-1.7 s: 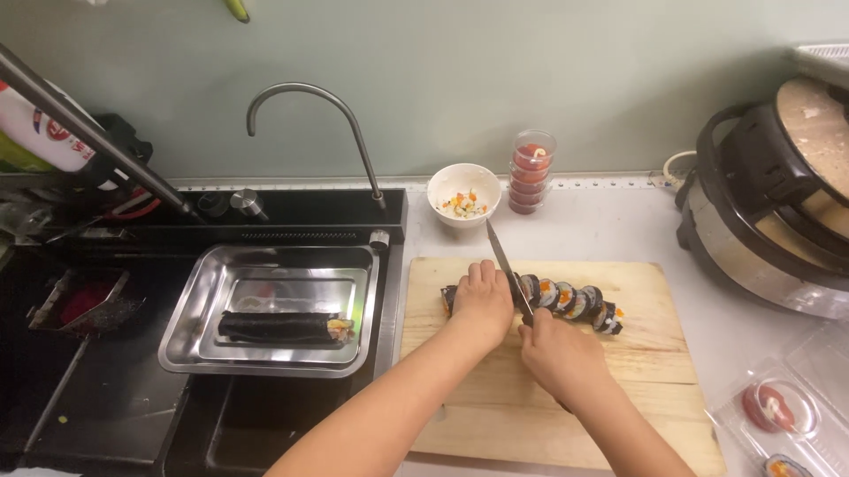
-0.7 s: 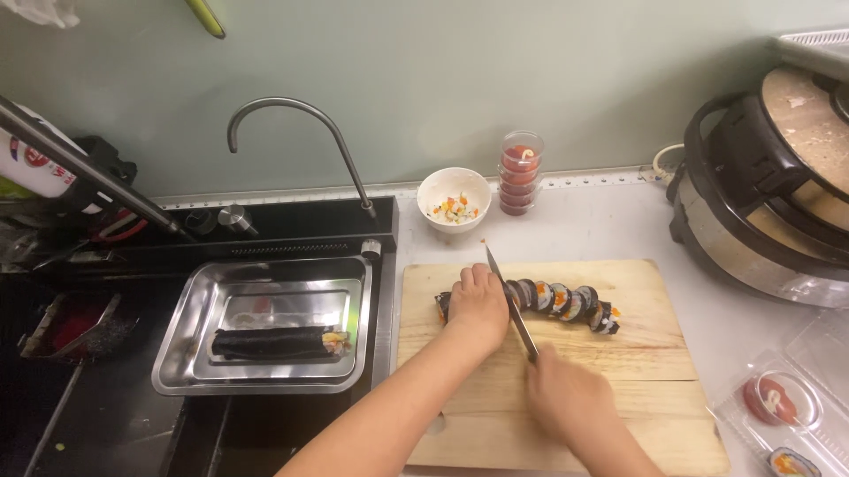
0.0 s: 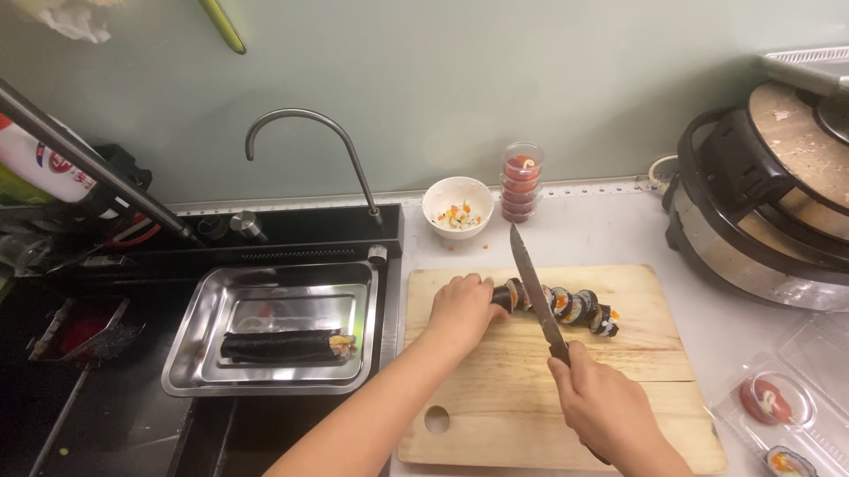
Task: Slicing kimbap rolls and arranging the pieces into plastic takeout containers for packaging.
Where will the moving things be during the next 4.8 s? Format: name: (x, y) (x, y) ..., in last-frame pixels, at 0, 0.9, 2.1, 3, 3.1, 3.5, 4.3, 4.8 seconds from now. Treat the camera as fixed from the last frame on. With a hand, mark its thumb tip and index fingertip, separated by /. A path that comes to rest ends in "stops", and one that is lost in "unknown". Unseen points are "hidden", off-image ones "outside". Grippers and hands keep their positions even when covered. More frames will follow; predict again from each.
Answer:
kitchen knife with wooden handle: (553, 334) (513, 322) (522, 359) (519, 340) (518, 342) (506, 335) (503, 340) (513, 356)
kimbap roll: (480, 299) (473, 294) (467, 303) (465, 299) (464, 300) stops
left hand: (504, 316)/(484, 287) (482, 300)/(476, 285) (481, 304)/(472, 286) (479, 318)/(473, 282) (477, 320)/(468, 280) (480, 317)/(461, 293) (471, 310)/(461, 294) (473, 310)/(463, 291)
right hand: (555, 362)/(568, 377) (516, 345)/(536, 355) (526, 380)/(545, 392) (524, 369)/(543, 376) (523, 370)/(543, 378) (513, 359)/(534, 366) (507, 367)/(530, 371) (518, 383)/(540, 392)

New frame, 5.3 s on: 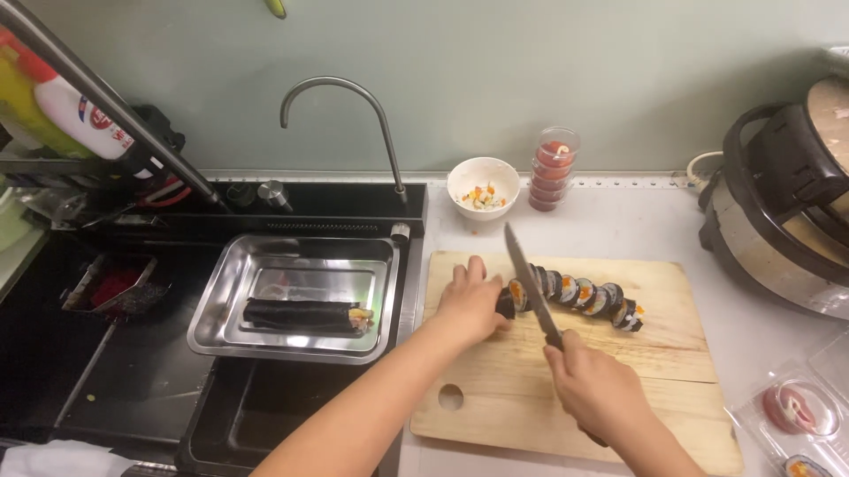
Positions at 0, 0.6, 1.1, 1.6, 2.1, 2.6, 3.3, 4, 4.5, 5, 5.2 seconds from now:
kitchen knife with wooden handle: (549, 327) (528, 330) (513, 292) (511, 287) (514, 300) (510, 299) (533, 351) (540, 336) (525, 338) (498, 315) (497, 312)
kimbap roll: (488, 301) (482, 287) (482, 287) (486, 285) (486, 288) (484, 287) (482, 289) (478, 299) (473, 293) (469, 288) (468, 287)
left hand: (506, 325)/(493, 287) (496, 298)/(481, 278) (493, 291)/(485, 267) (500, 292)/(488, 267) (493, 293)/(486, 270) (497, 295)/(487, 273) (492, 293)/(488, 275) (494, 318)/(478, 271) (481, 306)/(471, 284) (475, 294)/(471, 279) (476, 295)/(469, 280)
right hand: (549, 345)/(563, 366) (531, 356)/(550, 365) (517, 318)/(535, 331) (512, 311)/(534, 327) (517, 326)/(534, 338) (515, 321)/(533, 333) (535, 377)/(559, 389) (541, 358)/(556, 375) (525, 360)/(543, 374) (500, 335)/(519, 348) (498, 336)/(518, 346)

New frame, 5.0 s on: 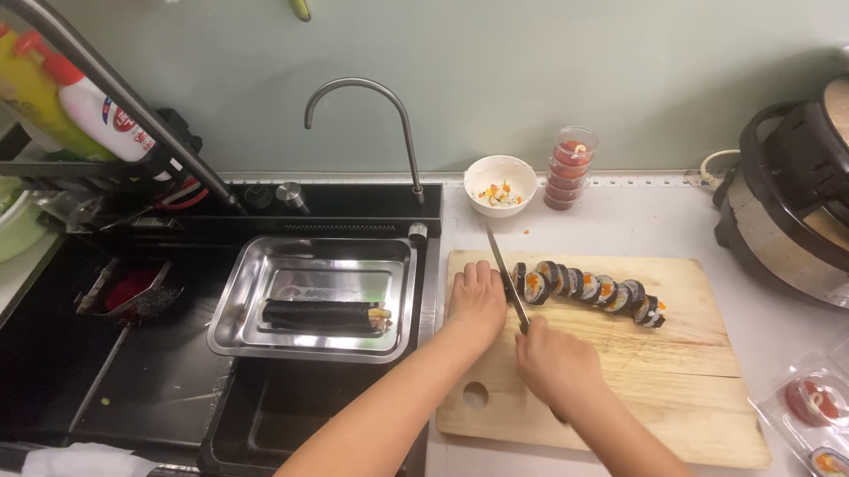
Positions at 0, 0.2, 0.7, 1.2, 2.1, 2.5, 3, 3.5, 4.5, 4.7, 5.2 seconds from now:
kitchen knife with wooden handle: (520, 314) (519, 311) (523, 323) (531, 348) (543, 330) (532, 329) (516, 334) (494, 301) (491, 304) (505, 334) (534, 374)
kimbap roll: (487, 288) (486, 286) (487, 289) (488, 292) (488, 301) (480, 289) (472, 286) (467, 286) (466, 287) (466, 289) (470, 293)
left hand: (494, 293)/(488, 278) (494, 294)/(487, 279) (496, 295)/(490, 280) (497, 296)/(491, 282) (502, 320)/(484, 274) (482, 305)/(472, 267) (477, 297)/(467, 279) stops
right hand: (522, 334)/(542, 347) (521, 335)/(540, 344) (523, 341)/(541, 351) (533, 368)/(556, 375) (544, 350)/(556, 370) (533, 353)/(552, 361) (518, 360)/(541, 364) (498, 325)/(519, 333) (492, 324)/(514, 333) (505, 354)/(525, 361) (538, 394)/(556, 405)

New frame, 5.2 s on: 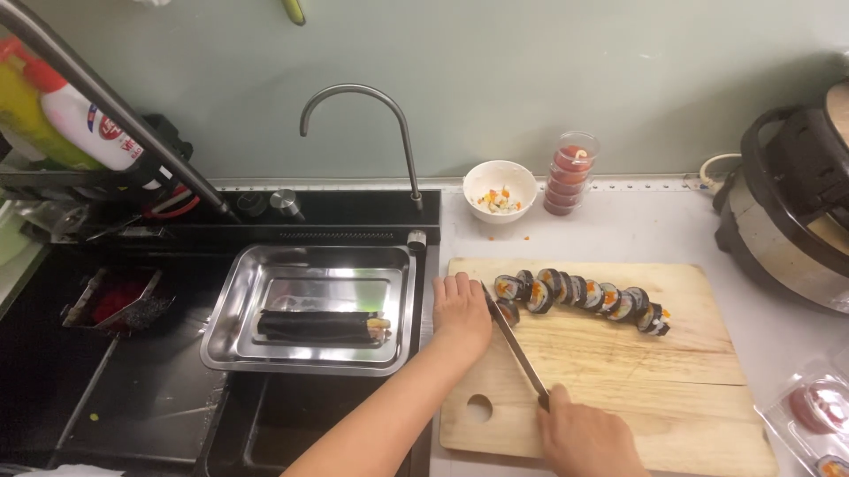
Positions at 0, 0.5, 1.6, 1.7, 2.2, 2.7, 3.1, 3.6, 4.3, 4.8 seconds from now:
kitchen knife with wooden handle: (536, 383) (523, 350) (491, 324) (491, 326) (489, 326) (485, 333) (518, 387) (529, 392) (562, 391) (574, 384)
kimbap roll: (468, 302) (472, 311) (469, 306) (469, 308) (468, 310) (463, 310) (464, 310) (458, 300) (465, 284) (472, 295)
left hand: (476, 308)/(467, 289) (486, 330)/(466, 303) (476, 320)/(457, 290) (473, 321)/(457, 290) (467, 323)/(457, 294) (469, 321)/(457, 292) (468, 319)/(457, 294) (473, 309)/(443, 290) (465, 299)/(459, 270) (503, 264)/(490, 263)
right hand: (541, 403)/(559, 414) (526, 376)/(546, 386) (494, 349)/(515, 358) (494, 351)/(514, 360) (491, 352)/(512, 361) (486, 353)/(508, 364) (521, 412)/(541, 422) (536, 415)/(557, 427) (573, 406)/(586, 382) (525, 313)/(531, 285)

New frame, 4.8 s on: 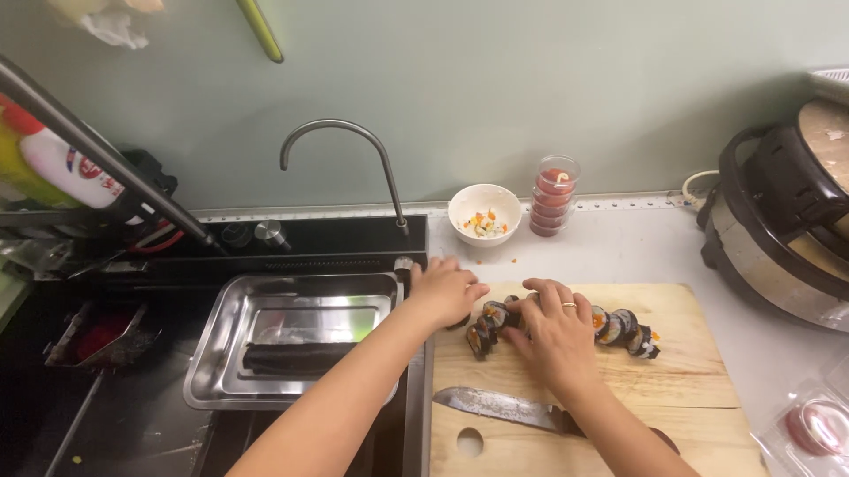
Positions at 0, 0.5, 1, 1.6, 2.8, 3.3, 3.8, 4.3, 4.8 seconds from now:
kimbap slice: (496, 314) (503, 300) (535, 359) hidden (547, 361) (812, 450) (790, 450) (791, 453) (782, 465)
left hand: (486, 285)/(475, 283) (494, 279)/(498, 290) (524, 344)/(523, 329) (621, 349)/(621, 323) (535, 375)/(534, 355) (827, 457)/(802, 410) (802, 445)/(791, 407) (806, 454)/(803, 414) (552, 347)/(551, 328)
right hand: (510, 335)/(514, 307) (515, 309)/(521, 293) (551, 370)/(552, 355) (661, 381)/(646, 371) (574, 379)/(575, 333) outside outside outside (636, 366)/(628, 350)

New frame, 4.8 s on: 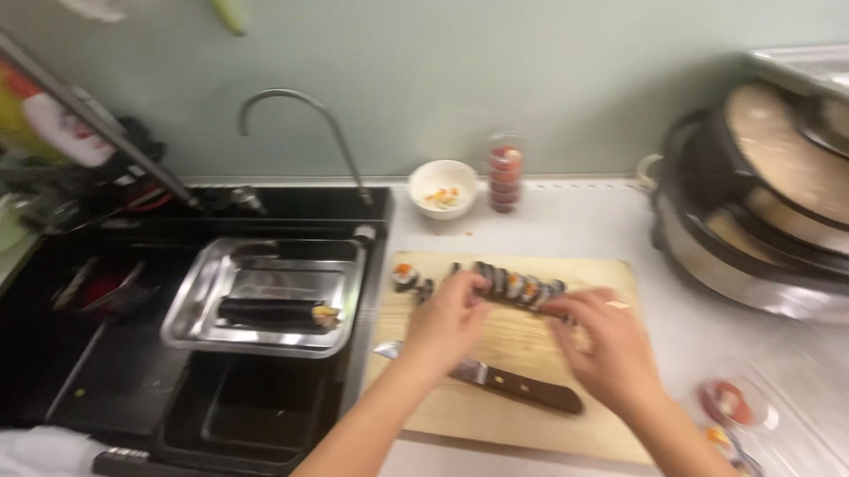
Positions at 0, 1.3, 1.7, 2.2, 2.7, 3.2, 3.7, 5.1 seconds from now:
kimbap slice: (424, 293) (470, 338) (520, 336) (720, 414) (712, 402) (707, 398) (713, 402) (713, 402)
clear plastic takeout container: (772, 417) (772, 417) (772, 417) (772, 417) (772, 417) (772, 417) (788, 441) hidden
left hand: (481, 309)/(483, 293) (444, 351)/(455, 326) (497, 347)/(514, 317) (692, 392)/(716, 372) (679, 399)/(714, 374) (694, 386)/(703, 380) (687, 366)/(679, 365) unknown
right hand: (553, 329)/(548, 315) (487, 356)/(494, 328) (532, 354)/(540, 342) (727, 440)/(743, 440) (724, 422)/(736, 425) (751, 416)/(746, 423) outside unknown

